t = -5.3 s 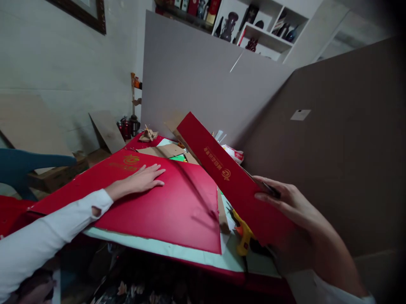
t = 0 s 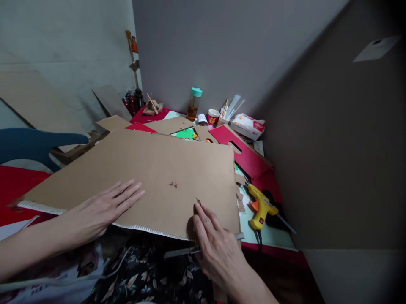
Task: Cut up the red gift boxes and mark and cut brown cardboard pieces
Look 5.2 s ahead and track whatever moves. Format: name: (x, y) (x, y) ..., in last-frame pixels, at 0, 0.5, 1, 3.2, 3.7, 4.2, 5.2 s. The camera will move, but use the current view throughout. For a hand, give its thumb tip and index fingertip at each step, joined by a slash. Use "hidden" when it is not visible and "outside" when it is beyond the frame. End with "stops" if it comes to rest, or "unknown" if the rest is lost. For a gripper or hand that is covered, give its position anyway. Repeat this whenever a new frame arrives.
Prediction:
large red-and-brown cardboard sheet: (143, 177) (140, 178) (144, 179) (121, 164) (121, 166) (108, 169) (108, 170)
slim metal utility knife: (203, 247) (200, 251) (226, 208) (155, 166) (158, 171) (154, 172) (184, 170)
right hand: (207, 245)/(193, 216) (201, 241)/(189, 213) (236, 207)/(235, 202) (150, 172)/(161, 156) (155, 177)/(160, 164) (155, 182)/(153, 175) (182, 178)/(183, 175)

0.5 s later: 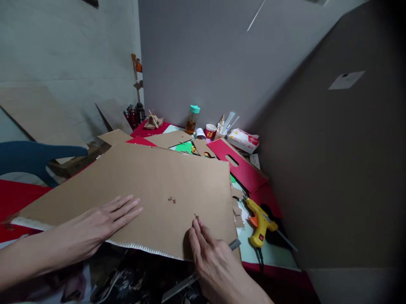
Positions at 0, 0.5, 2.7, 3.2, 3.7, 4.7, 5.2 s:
large red-and-brown cardboard sheet: (140, 193) (144, 194) (123, 179) (121, 180) (110, 184) (110, 186) (136, 199)
slim metal utility knife: (200, 273) (226, 224) (155, 180) (157, 185) (154, 187) (184, 185) (252, 190)
right hand: (201, 261)/(188, 230) (236, 223)/(234, 218) (151, 186)/(161, 171) (155, 192)/(160, 178) (154, 197)/(153, 190) (182, 193)/(183, 190) (236, 190)/(238, 184)

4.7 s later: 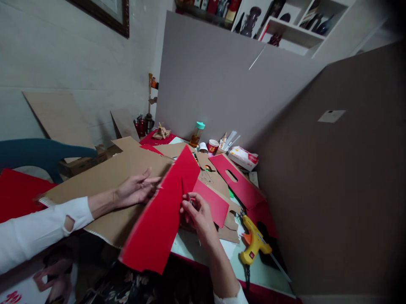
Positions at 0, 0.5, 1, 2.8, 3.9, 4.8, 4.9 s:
large red-and-brown cardboard sheet: (121, 186) (141, 201) (149, 197) (170, 173) (174, 175) (178, 176) (180, 177)
slim metal utility knife: (185, 193) (248, 204) (252, 214) (202, 197) (185, 210) (248, 244) (241, 253)
left hand: (157, 173)/(170, 184) (163, 286)/(204, 255) (158, 255)/(196, 262) unknown
right hand: (183, 200)/(183, 198) (232, 202)/(236, 198) (237, 216)/(239, 207) (207, 203)/(211, 192) (192, 213)/(188, 200) (252, 257)/(240, 255) (248, 267)/(237, 273)

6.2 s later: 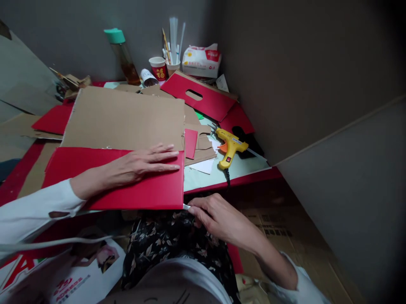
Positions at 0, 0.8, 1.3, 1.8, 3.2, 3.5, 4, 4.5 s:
large red-and-brown cardboard sheet: (121, 144) (120, 141) (123, 141) (126, 144) (131, 143) (134, 144) stops
slim metal utility knife: (190, 209) (194, 196) (196, 198) (200, 201) (202, 208) (209, 210) (214, 204) (205, 197)
left hand: (154, 164)/(175, 167) (169, 170)/(183, 149) (168, 170)/(183, 150) (167, 168)/(183, 149) (169, 167)/(181, 146) (168, 166)/(177, 143) (165, 161)/(174, 143) (166, 162)/(175, 142)
right hand: (190, 207)/(198, 224) (196, 197)/(204, 210) (197, 199)/(205, 213) (202, 201)/(210, 217) (207, 210)/(210, 226) (219, 213)/(213, 222) (226, 207)/(222, 210) (213, 203)/(212, 216)

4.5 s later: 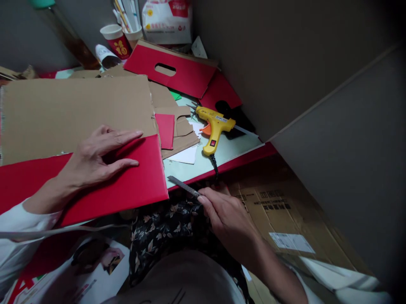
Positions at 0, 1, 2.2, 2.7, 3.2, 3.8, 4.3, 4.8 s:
large red-and-brown cardboard sheet: (79, 142) (72, 141) (67, 131) (77, 141) (80, 142) (74, 145) (73, 145) (68, 147)
slim metal utility knife: (192, 191) (189, 187) (180, 192) (173, 201) (178, 207) (174, 209) (167, 213) (155, 215)
left hand: (139, 159)/(142, 132) (138, 166)/(155, 149) (119, 148)/(129, 134) (140, 167)/(164, 158) (150, 176)/(166, 152) stops
right hand: (200, 197)/(201, 211) (195, 191)/(204, 208) (184, 194)/(190, 209) (176, 200)/(187, 218) (180, 206)/(189, 221) (174, 206)/(184, 224) (170, 214)/(178, 234) (156, 218)/(162, 240)

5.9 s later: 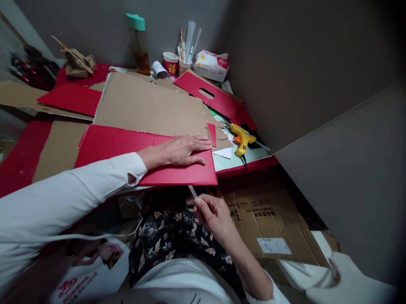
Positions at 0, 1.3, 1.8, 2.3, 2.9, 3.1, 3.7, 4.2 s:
large red-and-brown cardboard sheet: (149, 125) (150, 125) (149, 125) (149, 126) (150, 137) (155, 136) (163, 138) (163, 140)
slim metal utility knife: (194, 194) (182, 191) (177, 192) (171, 191) (205, 188) (219, 179) (214, 177) (211, 186)
left hand: (206, 164)/(212, 148) (207, 163)/(213, 149) (206, 163)/(212, 149) (206, 163)/(213, 149) (215, 143)/(218, 133) (213, 139)/(225, 137) (211, 158)/(221, 146) (210, 161)/(220, 146)
right hand: (194, 197)/(195, 215) (182, 195)/(183, 212) (177, 195)/(176, 213) (171, 191)/(170, 209) (207, 190)/(210, 204) (219, 181)/(223, 195) (214, 177)/(223, 191) (214, 189)/(219, 203)

